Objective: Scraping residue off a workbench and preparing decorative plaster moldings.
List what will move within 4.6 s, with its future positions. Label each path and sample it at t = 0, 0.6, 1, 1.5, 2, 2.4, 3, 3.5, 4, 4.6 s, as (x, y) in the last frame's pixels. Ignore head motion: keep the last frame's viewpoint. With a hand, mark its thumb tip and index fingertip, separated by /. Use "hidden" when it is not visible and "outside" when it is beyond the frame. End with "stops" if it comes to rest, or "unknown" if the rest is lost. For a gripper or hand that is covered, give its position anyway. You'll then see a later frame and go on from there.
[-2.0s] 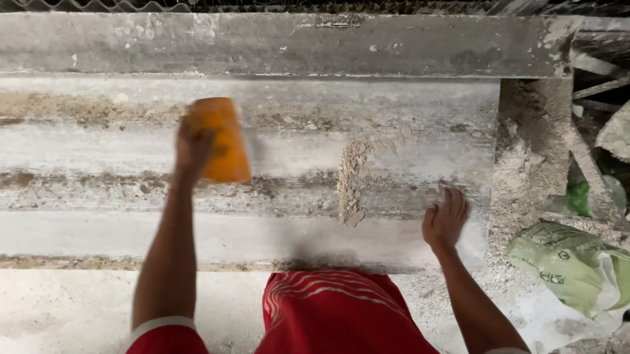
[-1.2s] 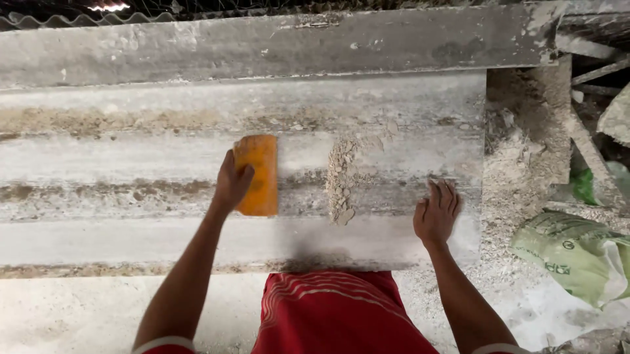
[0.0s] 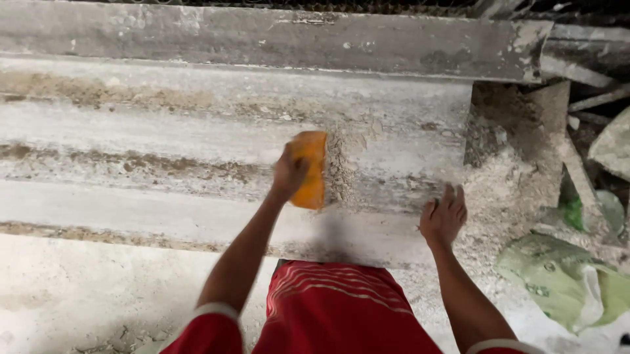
orange plastic scraper: (308, 170) (316, 169) (326, 170) (275, 160) (278, 145) (392, 151) (329, 139) (297, 143) (313, 138) (359, 150)
left hand: (297, 158)/(288, 143) (310, 158)/(302, 149) (319, 162)/(316, 156) (272, 150)/(269, 139) (266, 140)/(260, 125) (389, 140)/(383, 121) (329, 127)/(325, 110) (293, 131)/(296, 117) (311, 123)/(311, 103) (358, 138)/(361, 123)
right hand: (431, 198)/(449, 184) (442, 197)/(457, 184) (440, 200)/(454, 187) (445, 201)/(457, 187) (445, 202)/(461, 192) (436, 202)/(454, 189) (426, 208)/(444, 193) (434, 205)/(453, 192) (433, 205)/(453, 191) (440, 206)/(453, 193)

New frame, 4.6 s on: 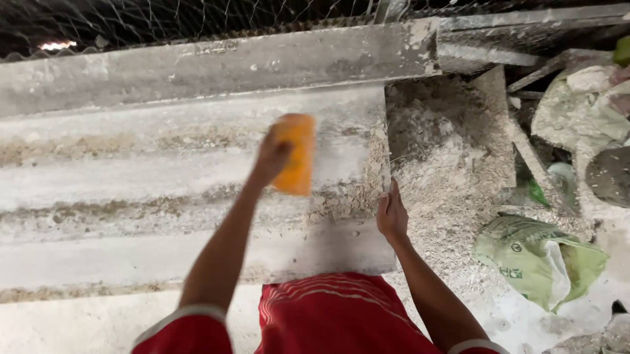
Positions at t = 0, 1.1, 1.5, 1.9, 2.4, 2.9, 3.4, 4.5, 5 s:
orange plastic scraper: (293, 154) (153, 257) (156, 278) (129, 285) (187, 239) (253, 216) (239, 245) (359, 237) (389, 218)
left hand: (289, 143)/(289, 129) (137, 257)/(124, 245) (140, 278)/(129, 270) (112, 287)/(100, 280) (182, 233)/(175, 219) (245, 206)/(240, 191) (227, 239)/(223, 228) (353, 230)/(342, 219) (383, 203)/(371, 187)
right hand: (384, 193)/(396, 178) (384, 189)/(395, 174) (384, 187)/(396, 175) (381, 198)/(393, 181) (329, 218)/(334, 199) (349, 231)/(360, 213) (363, 238)/(372, 222) (397, 244)/(382, 243) (430, 248)/(424, 239)

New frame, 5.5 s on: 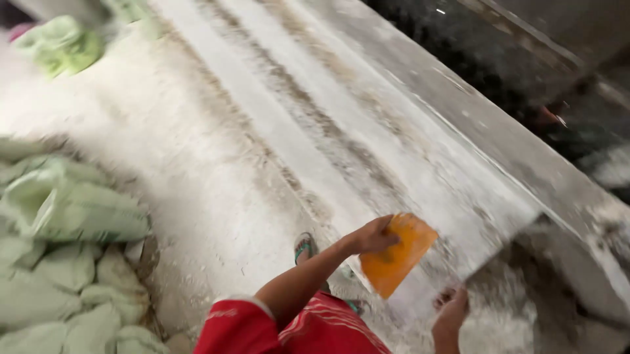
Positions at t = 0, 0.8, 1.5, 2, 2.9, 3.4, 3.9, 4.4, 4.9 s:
orange plastic scraper: (398, 254) (209, 194) (45, 81) (31, 19) outside outside outside outside outside
left hand: (397, 241)/(406, 222) (203, 184)/(203, 171) (31, 73)/(39, 72) (17, 18)/(20, 22) outside outside outside outside outside
right hand: (461, 290)/(448, 293) (276, 179)/(277, 181) (102, 68)/(109, 81) (80, 24)/(88, 35) outside outside outside outside outside

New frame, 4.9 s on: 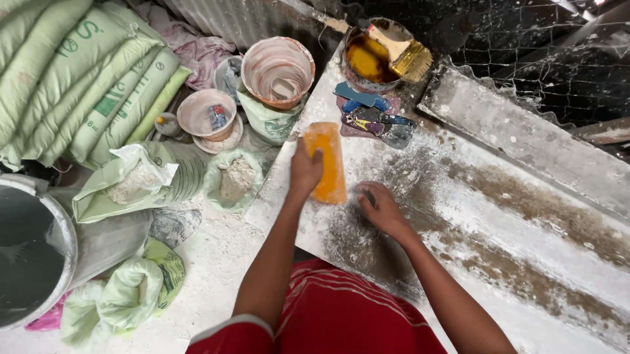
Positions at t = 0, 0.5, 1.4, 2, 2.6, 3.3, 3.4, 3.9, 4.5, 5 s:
orange plastic scraper: (326, 163) (252, 166) (276, 166) (266, 179) (331, 182) (285, 149) (259, 113) (328, 143) (331, 116) (336, 107)
left hand: (319, 151)/(301, 135) (248, 151)/(229, 140) (273, 152)/(255, 142) (258, 166)/(241, 150) (331, 165)/(320, 151) (282, 131)/(267, 121) (272, 124)/(254, 112) (313, 132)/(312, 128) (317, 107)/(317, 109) (312, 97)/(316, 116)
right hand: (360, 198)/(359, 189) (358, 193)/(356, 184) (355, 198)/(354, 190) (355, 202)/(353, 192) (363, 206)/(363, 195) (372, 204)/(373, 195) (377, 204)/(380, 194) (392, 178)/(396, 169) (396, 142)/(412, 130) (389, 137)/(404, 124)

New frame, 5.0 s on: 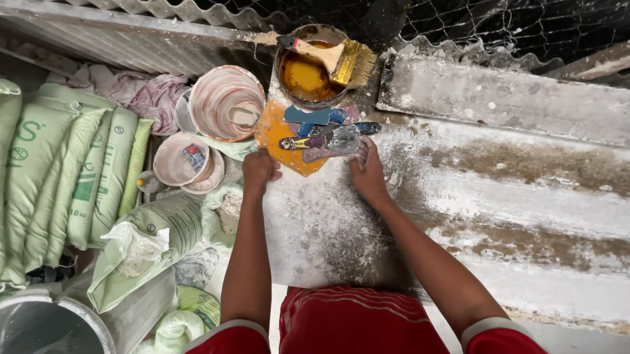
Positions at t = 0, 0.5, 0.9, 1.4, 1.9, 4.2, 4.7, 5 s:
orange plastic scraper: (291, 141) (306, 139) stops
long decorative cornice mold: (507, 100) (507, 100) (507, 100) (507, 100) (614, 118) (574, 281) (578, 278) (572, 277)
left hand: (261, 145)/(273, 161) (257, 140)/(268, 156) (403, 137)/(391, 146) (493, 91)/(503, 60) (507, 99)/(498, 65) (404, 291)/(409, 284) (457, 306)/(474, 277) (470, 307)/(478, 271)
right hand: (353, 158)/(365, 138) (394, 173)/(400, 154) (512, 193)/(530, 180) (528, 190)/(547, 176) (522, 195)/(538, 182) (613, 300)/(593, 295) (603, 298)/(620, 302) (615, 304)/outside

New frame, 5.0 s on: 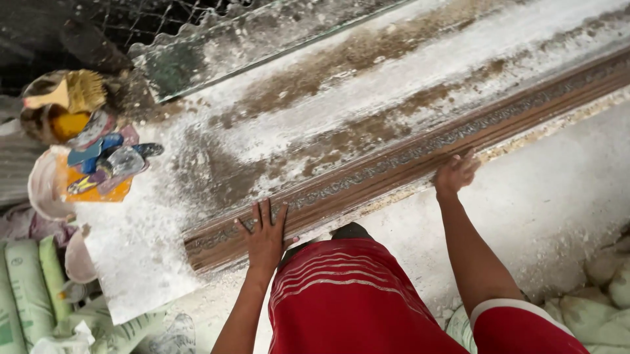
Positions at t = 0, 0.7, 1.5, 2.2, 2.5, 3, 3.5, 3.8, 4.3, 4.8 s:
long decorative cornice mold: (408, 155) (385, 167) (419, 169) (415, 157) (423, 150) (383, 170) (370, 164) stops
long plaster-spattered glass strip: (266, 37) (266, 37) (266, 37) (266, 37) (266, 37) (266, 37) (266, 37) (266, 37) outside outside
left hand: (299, 239)/(283, 204) (213, 233)/(190, 237) (216, 255)/(205, 269) (210, 259)/(196, 272) (212, 252)/(197, 261) (186, 217)/(155, 213) (216, 99)/(189, 82) (226, 73)/(203, 52) (222, 68)/(196, 41) (225, 63)/(198, 46)
right hand: (457, 155)/(474, 148) (450, 157)/(470, 147) (436, 178)/(448, 168) (421, 176)/(441, 165) (421, 170)/(442, 159) (430, 140)/(448, 124) (341, 72)/(343, 49) (332, 59)/(331, 37) (331, 57)/(330, 36) (363, 38)/(364, 27)

